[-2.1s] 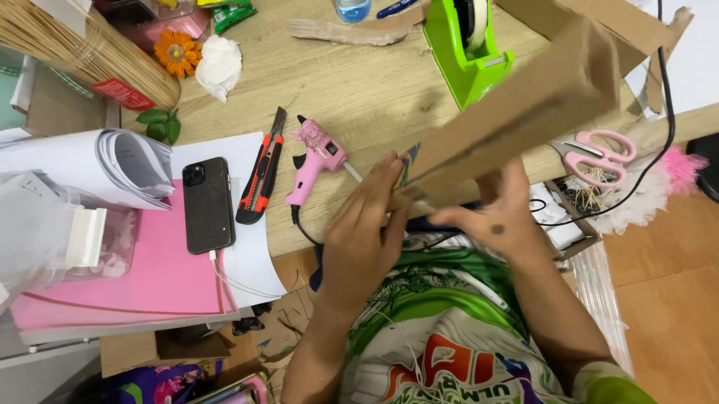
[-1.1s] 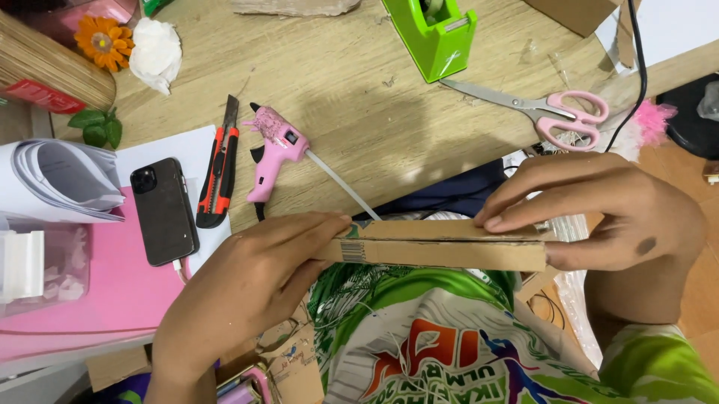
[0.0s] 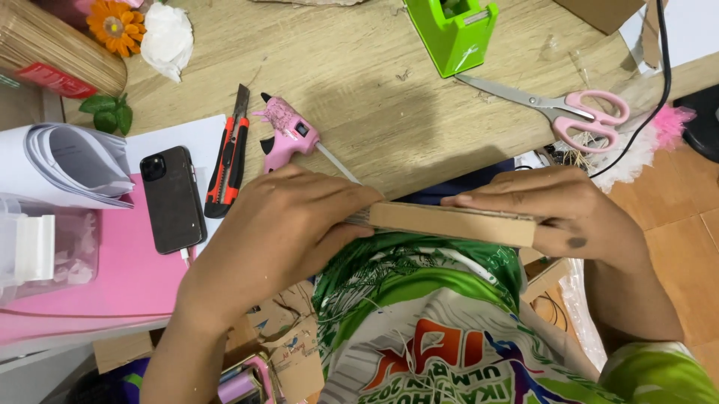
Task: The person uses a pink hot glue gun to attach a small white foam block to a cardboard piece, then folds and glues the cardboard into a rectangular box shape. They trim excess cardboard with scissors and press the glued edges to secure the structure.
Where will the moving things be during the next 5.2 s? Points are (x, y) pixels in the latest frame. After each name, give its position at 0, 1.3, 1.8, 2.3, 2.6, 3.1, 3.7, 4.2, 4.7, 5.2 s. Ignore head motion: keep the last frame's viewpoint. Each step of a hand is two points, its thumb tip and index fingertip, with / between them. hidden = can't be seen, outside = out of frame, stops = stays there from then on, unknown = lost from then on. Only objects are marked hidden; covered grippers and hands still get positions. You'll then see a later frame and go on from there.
folded cardboard box sleeve: (438, 222) (343, 177) (359, 130) (401, 152) (398, 159) (344, 151) (372, 108) (419, 124) (426, 128) (419, 127)
pink-handled scissors: (556, 109) (583, 170) (564, 170) (533, 170) (497, 194) (546, 203) (585, 196) (503, 169) (476, 181) (476, 165)
left hand: (372, 231)/(378, 203) (320, 133)/(337, 89) (290, 137)/(332, 57) (324, 152)/(371, 77) (354, 161)/(370, 104) (325, 147)/(325, 110) (358, 105)/(363, 69) (381, 131)/(410, 83) (413, 115)/(406, 93) (412, 115)/(409, 92)
right hand: (493, 231)/(463, 199) (620, 178)/(608, 155) unknown

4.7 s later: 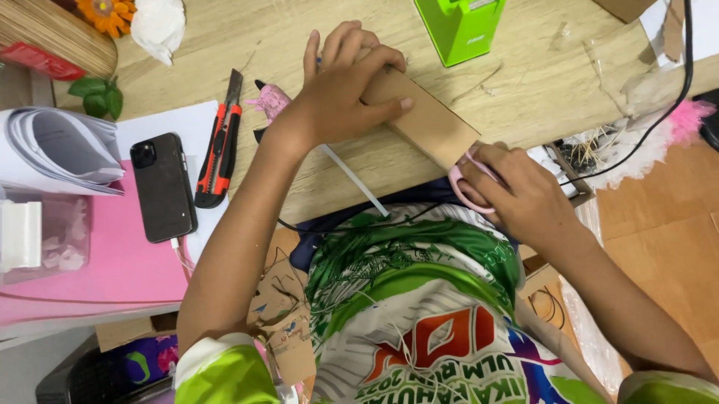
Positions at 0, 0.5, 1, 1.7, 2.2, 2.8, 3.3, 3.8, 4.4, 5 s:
folded cardboard box sleeve: (421, 118) (415, 116) (413, 116) (394, 100) (394, 100) (398, 92) (409, 109) (343, 140) (343, 170) (260, 157)
pink-handled scissors: (472, 176) (474, 159) (478, 177) (467, 172) (465, 169) (465, 166) (505, 188) (540, 174) (584, 157) (468, 116)
left hand: (408, 104)/(402, 80) (407, 103)/(405, 78) (405, 105)/(415, 78) (259, 137)/(246, 123) (284, 149)/(273, 139) (402, 102)/(365, 56) (353, 119)/(412, 70) (339, 121)/(321, 68) (338, 126)/(311, 78) (327, 182)/(309, 111)
right hand: (486, 181)/(466, 161) (472, 176)/(465, 156) (480, 188)/(475, 176) (461, 175)/(457, 159) (457, 167)/(461, 156) (472, 170)/(462, 151) (537, 208)/(508, 179) unknown

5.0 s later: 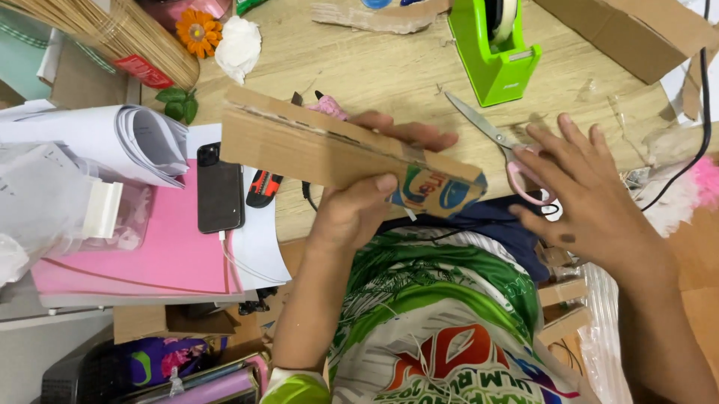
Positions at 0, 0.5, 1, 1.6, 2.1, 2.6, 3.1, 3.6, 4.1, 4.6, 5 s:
folded cardboard box sleeve: (348, 155) (369, 166) (442, 135) (436, 152) (426, 178) (437, 188) (485, 211) (487, 207) (488, 208) (466, 229) (481, 181)
pink-handled scissors: (508, 149) (513, 149) (513, 149) (547, 130) (578, 138) stops
green tape dispenser: (494, 47) (494, 47) (494, 47) (494, 47) (485, 57) (464, 52) stops
left hand: (397, 181)/(392, 123) (401, 183)/(396, 128) (466, 178)/(475, 162) (420, 127)/(388, 83) (421, 142)/(393, 106) (435, 196)/(422, 162) (464, 265)/(469, 234) (460, 260)/(470, 233) (457, 262)/(466, 237) (431, 230)/(418, 193) (445, 212)/(458, 168)
right hand: (515, 220)/(515, 156) (479, 216)/(487, 193) (514, 212)/(543, 184) (559, 145)/(555, 137) (510, 75)/(516, 29) (455, 173)/(455, 125) (536, 252)/(553, 218) (541, 250)/(557, 232) (546, 269)/(556, 235) (471, 271)/(523, 171) (500, 124)/(485, 78)

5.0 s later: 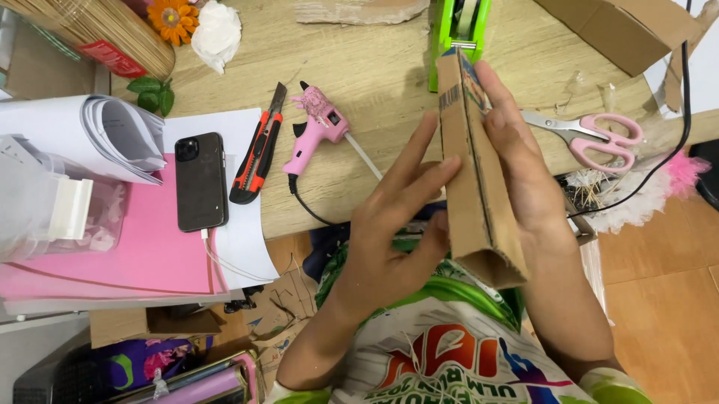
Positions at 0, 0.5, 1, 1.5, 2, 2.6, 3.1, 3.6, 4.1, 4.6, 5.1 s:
folded cardboard box sleeve: (477, 174) (492, 193) (502, 179) (477, 159) (463, 176) (613, 156) (471, 174) (468, 179) (463, 121) (452, 106) (439, 150)
strip of clear tape: hidden hidden hidden (476, 92) (468, 111) hidden hidden hidden hidden hidden hidden
left hand: (442, 206)/(456, 160) (440, 199)/(463, 170) (472, 8)/(446, 46) (483, 61)/(494, 85) (463, 100)/(469, 107) (453, 109)/(458, 98) (461, 127)/(461, 120) (445, 130)/(425, 96) (449, 94)/(441, 62) (452, 116)/(435, 97) (483, 26)/(476, 0)
right hand: (497, 114)/(479, 67) (487, 141)/(480, 86) (509, 146)/(507, 89) (494, 129)/(510, 71) (477, 130)/(497, 87) (588, 211)/(695, 230) (481, 210)/(497, 198) (489, 202)/(503, 145) (474, 111)/(498, 73) (464, 105)/(490, 65) (451, 112)/(478, 74)

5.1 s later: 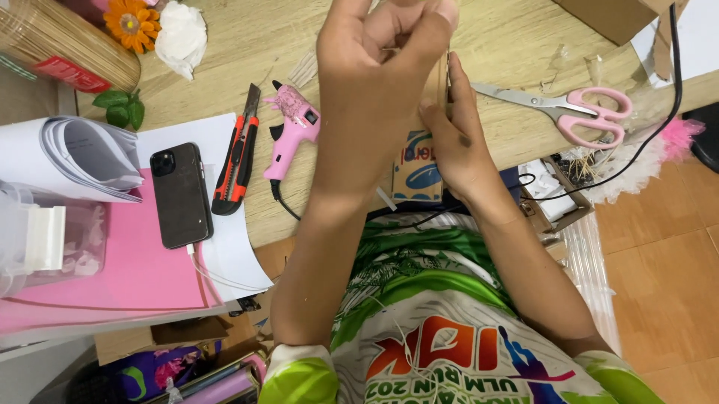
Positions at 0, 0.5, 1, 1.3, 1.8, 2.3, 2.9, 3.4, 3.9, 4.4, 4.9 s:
folded cardboard box sleeve: (420, 140) (403, 114) (413, 114) (408, 114) (407, 124) (393, 125) (398, 123) (396, 126) (396, 128) (399, 129) (403, 136)
strip of clear tape: hidden (425, 159) (431, 158) (428, 157) (418, 164) (408, 166) (406, 161) (406, 163) (402, 165) (401, 168) (403, 174)
left hand: (446, 8)/outside (417, 209)/(412, 212) (423, 215)/(415, 221) (423, 215)/(415, 221) (404, 214)/(389, 221) (399, 224)/(376, 225) (396, 223)/(356, 240) (395, 219)/(362, 236) (391, 219)/(360, 234) (388, 219)/(362, 240) (390, 222)/(363, 246)
right hand: (428, 100)/(454, 56) (412, 103)/(416, 98) (445, 113)/(388, 117) (440, 104)/(381, 116) (439, 111)/(379, 116) (423, 120)/(362, 127) (430, 120)/(368, 123) (427, 123)/(364, 130) (428, 125)/(365, 129) (432, 123)/(374, 134) (430, 128)/(399, 135)

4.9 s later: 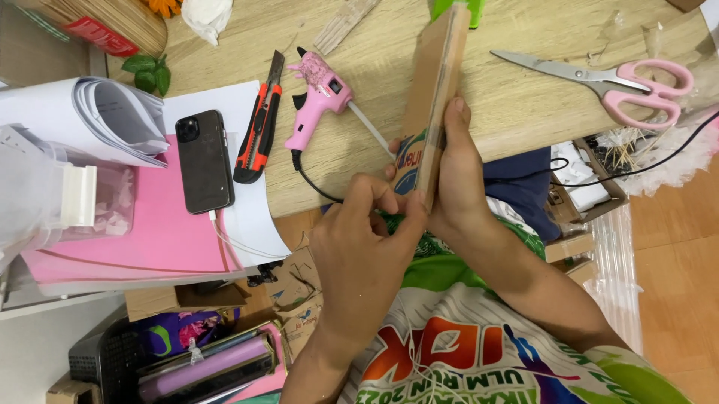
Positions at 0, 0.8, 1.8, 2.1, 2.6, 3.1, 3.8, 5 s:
folded cardboard box sleeve: (434, 107) (442, 110) (442, 112) (443, 112) (444, 114) (441, 119) (442, 126) (430, 117)
left hand: (414, 197)/(385, 220) (421, 198)/(388, 215) (415, 196)/(400, 208) (416, 197)/(399, 207) (418, 207)/(406, 204) (422, 206)/(410, 219) (419, 206)/(414, 225) (422, 132)/(410, 93)
right hand: (463, 99)/(428, 108) (463, 97)/(463, 66) (466, 103)/(467, 70) (465, 103)/(467, 71) (465, 110)/(469, 75) (467, 112)/(462, 78) (465, 111)/(469, 76) (459, 115)/(432, 92)

